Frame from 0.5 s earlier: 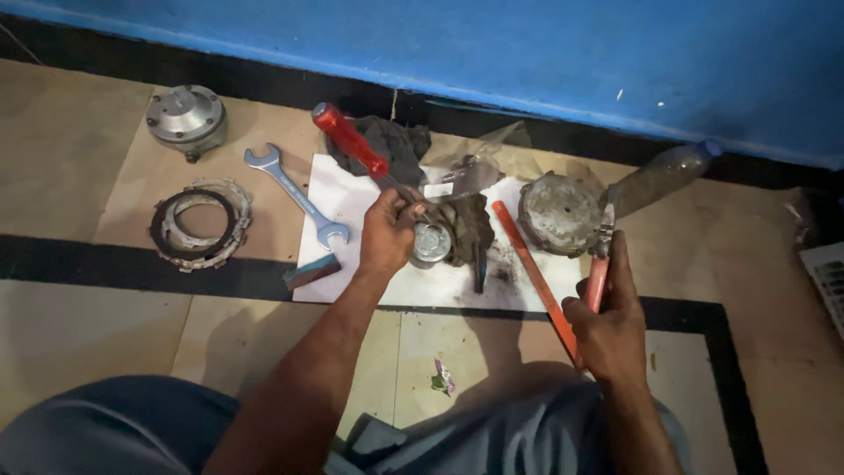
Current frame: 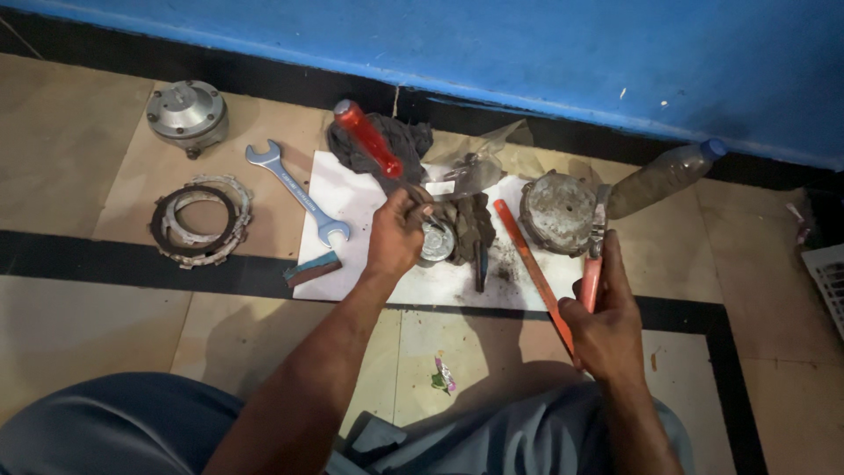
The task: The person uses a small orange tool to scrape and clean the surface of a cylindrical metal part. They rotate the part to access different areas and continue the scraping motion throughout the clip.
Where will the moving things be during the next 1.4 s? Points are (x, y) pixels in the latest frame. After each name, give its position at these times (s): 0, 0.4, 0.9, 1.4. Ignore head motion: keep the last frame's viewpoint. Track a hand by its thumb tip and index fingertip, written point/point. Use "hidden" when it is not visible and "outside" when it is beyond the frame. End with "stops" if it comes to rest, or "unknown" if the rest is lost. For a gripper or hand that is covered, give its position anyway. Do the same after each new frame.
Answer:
red-handled screwdriver: (384, 158) (456, 176) (476, 180) (378, 135)
orange-handled pliers: (593, 261) (561, 238) (738, 9) (633, 216)
left hand: (429, 209)/(430, 202) (448, 219)/(459, 207) (456, 223)/(468, 216) (431, 201)/(429, 182)
right hand: (569, 304)/(614, 238) (551, 284)/(571, 201) (565, 129)/(578, 24) (600, 246)/(648, 188)

